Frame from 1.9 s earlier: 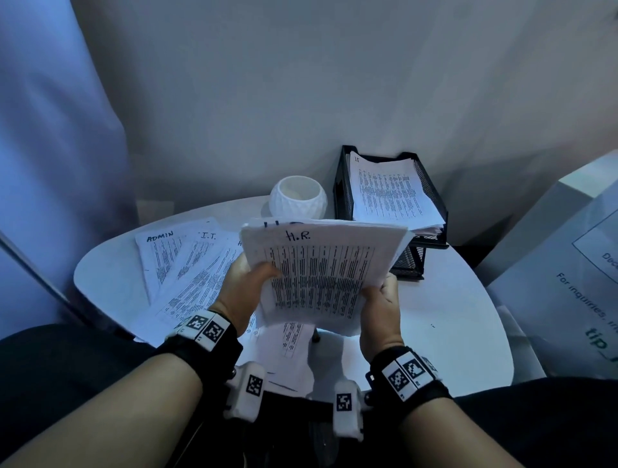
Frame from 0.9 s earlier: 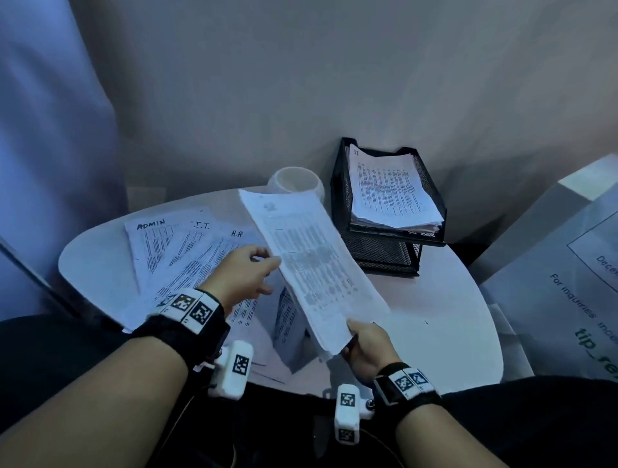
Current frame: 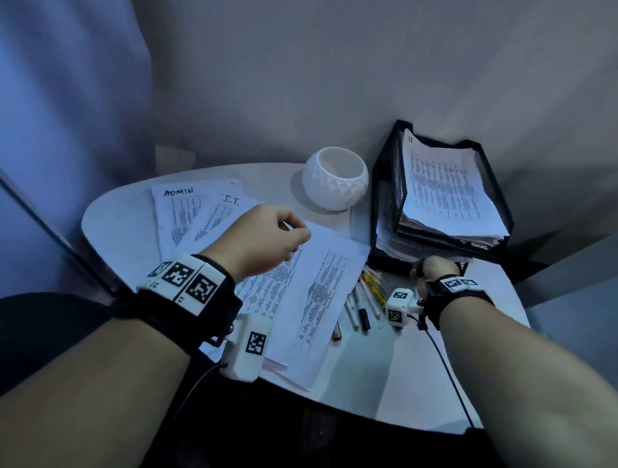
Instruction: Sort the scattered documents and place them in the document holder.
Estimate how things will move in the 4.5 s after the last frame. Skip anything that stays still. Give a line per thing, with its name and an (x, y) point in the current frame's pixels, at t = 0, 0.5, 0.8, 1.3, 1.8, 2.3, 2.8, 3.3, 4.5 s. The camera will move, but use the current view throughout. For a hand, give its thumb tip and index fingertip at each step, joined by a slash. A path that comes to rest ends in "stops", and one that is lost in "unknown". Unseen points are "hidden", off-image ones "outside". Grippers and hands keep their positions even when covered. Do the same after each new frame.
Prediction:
stack of papers marked H.R.: (407, 258) (404, 245) (416, 249) stops
printed sheet marked H.R.: (270, 288) (270, 288) (270, 288) (262, 275) (299, 234) (262, 204) (260, 205) (265, 218) (155, 60)
printed sheet marked ADMIN: (321, 294) (321, 294) (321, 294) (321, 294) (321, 294) (321, 294) (294, 304) (416, 244) (175, 160)
left hand: (306, 231)/(305, 236) (304, 225)/(302, 229) (288, 211)/(287, 216) (211, 169)/(212, 172) (264, 199)/(243, 176) (229, 188)/(244, 189) (224, 188)/(240, 190) (233, 198)/(253, 196) (148, 136)/(161, 141)

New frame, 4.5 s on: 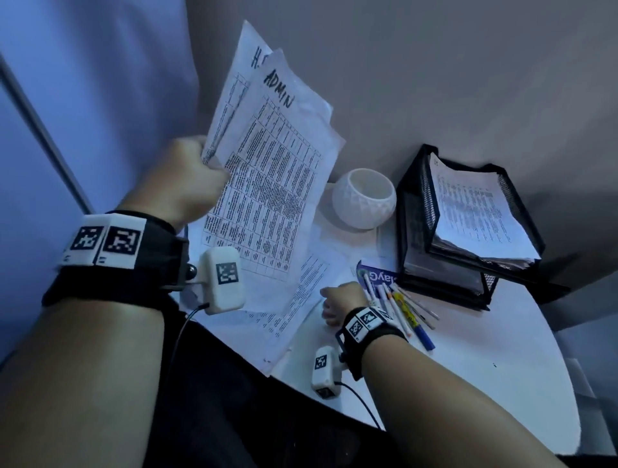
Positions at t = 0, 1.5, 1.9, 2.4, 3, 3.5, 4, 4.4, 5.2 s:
printed sheet marked H.R.: (235, 97) (263, 121) (213, 88) (219, 95) (285, 145) (336, 147) (253, 93) (217, 76) (297, 119)
printed sheet marked ADMIN: (266, 188) (274, 111) hidden hidden hidden hidden hidden hidden hidden
printed sheet marked Task List: (290, 299) (312, 203) (246, 172) (256, 181) (284, 219) (324, 167) (268, 96) (242, 75) (307, 111)
printed sheet marked I.T.: hidden hidden (284, 274) (291, 279) (372, 269) (380, 216) (288, 168) (270, 165) (303, 194)
printed sheet marked ADMIN: (226, 223) (226, 223) (226, 223) (226, 223) (226, 223) (226, 223) (226, 223) (285, 289) (450, 232)
left hand: (223, 163)/(232, 167) (280, 182)/(260, 193) (199, 170)/(195, 181) (210, 176)/(211, 186) (244, 203)/(251, 213) (311, 204)/(326, 210) (241, 179)/(244, 179) (222, 171)/(227, 170) (272, 189)/(273, 200)
right hand: (321, 296)/(337, 290) (341, 220)/(349, 217) (280, 284)/(313, 276) (319, 300)/(333, 280) (419, 289)/(419, 291) (408, 274)/(408, 274) (341, 257)/(344, 253) (317, 292)/(335, 265) (455, 277)/(448, 271)

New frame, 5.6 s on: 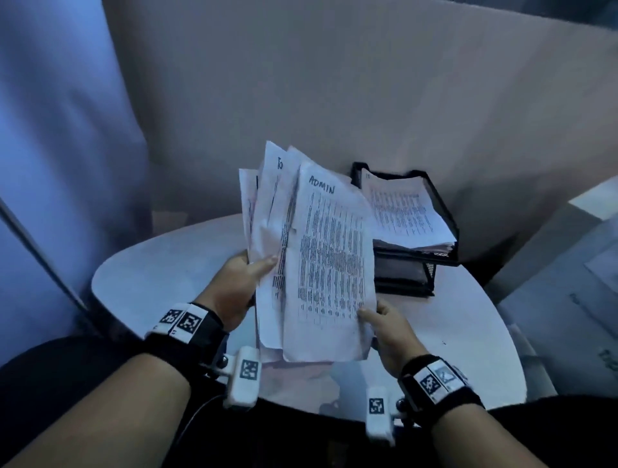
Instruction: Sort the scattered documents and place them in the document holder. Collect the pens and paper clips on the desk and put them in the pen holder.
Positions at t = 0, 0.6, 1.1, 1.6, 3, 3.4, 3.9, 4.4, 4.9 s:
printed sheet marked H.R.: (246, 198) (241, 225) hidden hidden hidden hidden hidden hidden hidden
printed sheet marked Task List: (267, 198) (262, 223) hidden hidden hidden hidden hidden hidden hidden
printed sheet marked ADMIN: (328, 262) (339, 251) (328, 293) (322, 302) (402, 289) (386, 268) (379, 266) (382, 266) (386, 267)
round white pen holder: (309, 214) (309, 214) (309, 214) (309, 214) (309, 214) (309, 214) (309, 214) (308, 214) (310, 227)
left hand: (274, 259)/(283, 260) (289, 272)/(288, 276) (285, 295)/(289, 277) (278, 306)/(291, 301) (290, 280)/(293, 285) (294, 274)/(297, 277) (290, 265)/(292, 269) (272, 249)/(275, 253) (270, 247)/(272, 250)
right hand: (360, 312)/(354, 306) (365, 297)/(363, 285) (365, 300)/(377, 287) (356, 315)/(362, 295) (413, 329)/(412, 322) (401, 281)/(404, 275) (378, 280)/(373, 274) (304, 238)/(312, 210) (315, 243)/(318, 239)

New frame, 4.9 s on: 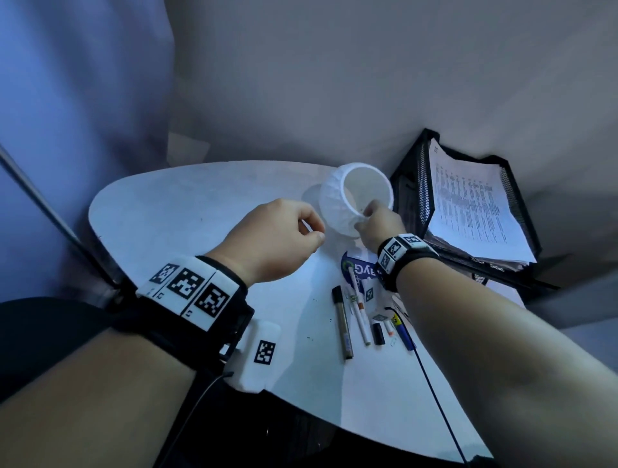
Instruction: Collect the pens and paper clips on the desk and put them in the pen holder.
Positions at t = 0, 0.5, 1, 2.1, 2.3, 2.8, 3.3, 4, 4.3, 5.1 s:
round white pen holder: (355, 199) (345, 236) (348, 290) (358, 295) (355, 306) (374, 329) (363, 310) (360, 305) (357, 307) (361, 319)
pair of thin white pens: hidden hidden hidden (400, 306) (410, 312) (394, 264) (361, 298) (358, 296) (355, 298) (351, 292)
yellow and blue pen: (401, 328) (401, 328) (401, 328) (401, 328) (401, 328) (401, 328) (401, 328) (413, 297) (401, 308) (388, 288)
white pen with orange band: (384, 311) (384, 311) (384, 311) (384, 311) (384, 311) (384, 311) (384, 311) (384, 311) (379, 302) (389, 250)
left hand: (323, 230)/(324, 234) (311, 273)/(333, 235) (310, 297)/(301, 283) (317, 307)/(312, 292) (313, 315)/(310, 300) (333, 335)/(329, 316) (324, 318)/(321, 302) (318, 316)/(315, 301) (316, 317)/(314, 301) (328, 324)/(326, 308)
right hand: (360, 221)/(365, 217) (342, 271)/(354, 262) (406, 300)/(399, 295) (406, 319)/(401, 318) (407, 322)/(407, 326) (375, 263)/(376, 256) (416, 284)/(413, 277) (404, 312)/(398, 305) (396, 322)/(391, 318) (361, 270)/(368, 260)

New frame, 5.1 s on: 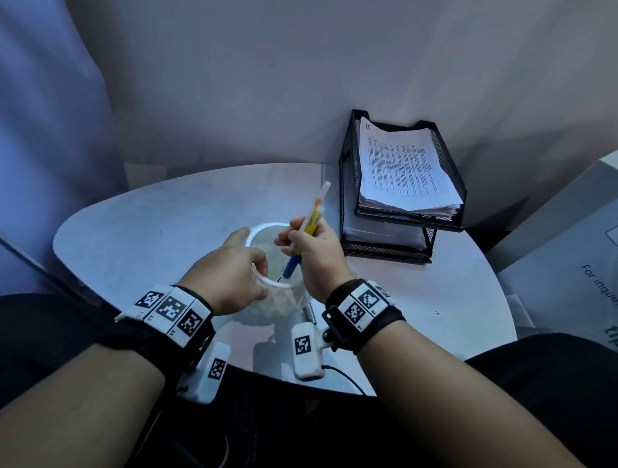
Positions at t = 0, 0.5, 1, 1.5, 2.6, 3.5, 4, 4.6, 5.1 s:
round white pen holder: (275, 268) (266, 255) (262, 256) (259, 260) (278, 270) (258, 251) (253, 249) (281, 271) (282, 246)
pair of thin white pens: (274, 253) (271, 250) (267, 252) (263, 255) hidden (262, 248) (258, 243) (284, 267) (285, 238)
yellow and blue pen: (303, 241) (284, 257) (280, 258) (276, 261) (299, 276) (280, 254) (276, 250) (302, 276) hidden
white marker with black cap: (333, 284) (333, 284) (335, 268) (322, 263) (302, 244) (274, 243) (269, 240) hidden hidden
slim white pen: (319, 269) (319, 269) (319, 269) (313, 260) (298, 218) (272, 230) (269, 226) hidden hidden
white pen with green tip: (321, 290) (321, 290) (321, 290) (321, 290) hidden (310, 280) (308, 278) (310, 244) hidden
gold marker with black cap: (307, 299) (307, 299) (307, 299) (307, 299) (307, 299) (307, 299) (303, 285) (327, 210) (280, 260)
left hand: (269, 289)/(264, 276) (254, 276)/(250, 265) (250, 279)/(246, 266) (245, 283)/(242, 271) (272, 291)/(268, 277) (245, 275)/(241, 262) (241, 272)/(237, 259) (267, 294)/(264, 279) (268, 278)/(262, 264)
right hand: (291, 237)/(294, 226) (347, 253)/(342, 248) (342, 285)/(341, 269) (326, 279)/(326, 277) (291, 226)/(298, 219) (326, 294)/(317, 283) (301, 291)/(309, 284) (330, 219)/(326, 201) (363, 220)/(360, 205)

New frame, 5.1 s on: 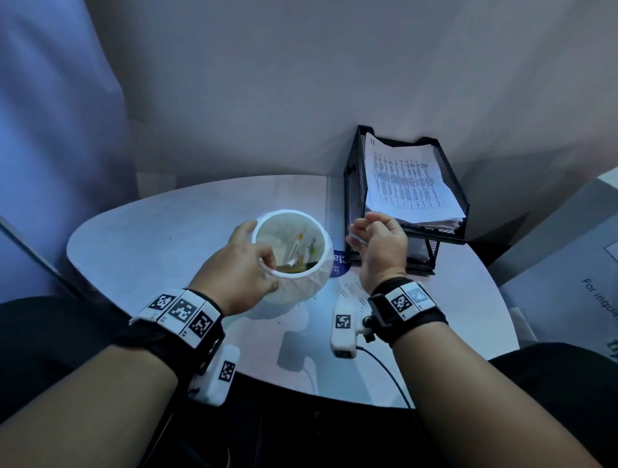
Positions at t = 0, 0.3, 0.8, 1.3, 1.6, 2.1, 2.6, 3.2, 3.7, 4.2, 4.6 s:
round white pen holder: (292, 255) (286, 257) (285, 263) (287, 269) (293, 270) (293, 270) (293, 276) (293, 276) (292, 269) (288, 266) (291, 271)
pair of thin white pens: (295, 247) (287, 249) (286, 256) (286, 262) (293, 263) (292, 261) (292, 268) (292, 268) (291, 263) (286, 260) (290, 264)
gold marker with black cap: (295, 267) (293, 266) (293, 272) (295, 278) (301, 280) (300, 279) (300, 285) (301, 285) (299, 280) (295, 275) (299, 280)
small metal paper clip: hidden (363, 301) (363, 301) (371, 284) (321, 238) hidden hidden hidden hidden hidden hidden
small metal paper clip: hidden hidden hidden hidden hidden hidden (364, 313) (363, 288) (345, 246) hidden hidden
right hand: (369, 232)/(366, 217) (372, 284)/(373, 283) (366, 301)/(367, 308) (368, 283)/(370, 281) (322, 238)/(322, 233) (373, 310)/(361, 298) (377, 320)/(363, 321) (363, 291)/(364, 289) (346, 251)/(342, 247) (362, 289)/(352, 284) (367, 301)/(360, 307)

